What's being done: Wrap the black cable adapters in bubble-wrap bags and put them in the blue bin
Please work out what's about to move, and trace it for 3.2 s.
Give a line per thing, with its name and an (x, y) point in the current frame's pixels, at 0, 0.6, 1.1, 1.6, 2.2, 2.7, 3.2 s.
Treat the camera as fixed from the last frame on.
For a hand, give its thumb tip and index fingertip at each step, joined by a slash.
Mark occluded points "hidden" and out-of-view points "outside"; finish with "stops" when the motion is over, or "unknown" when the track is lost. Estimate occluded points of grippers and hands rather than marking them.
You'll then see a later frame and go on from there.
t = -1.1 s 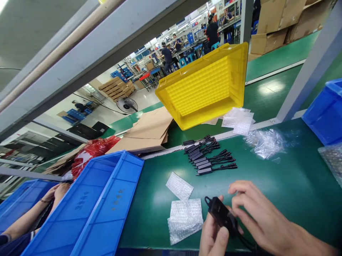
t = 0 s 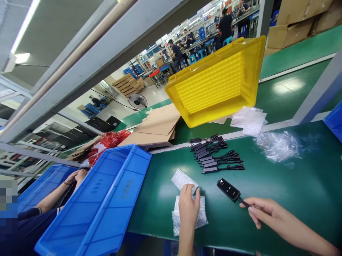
black cable adapter: (229, 190) (219, 196) (224, 199) (255, 195) outside outside outside
bubble-wrap bag: (183, 181) (197, 181) (207, 182) (251, 192) outside outside outside
black cable adapter: (211, 170) (211, 170) (211, 170) (211, 170) (215, 177) hidden hidden
left hand: (197, 190)/(198, 188) (201, 191)/(204, 195) (208, 195)/(212, 198) (238, 202)/(240, 193) (214, 182)/(211, 179) unknown
right hand: (247, 207)/(239, 209) (241, 214)/(235, 220) (246, 218)/(236, 217) (272, 202)/(257, 186) outside/(337, 173) (311, 175)/(305, 166) (334, 173)/(321, 161)

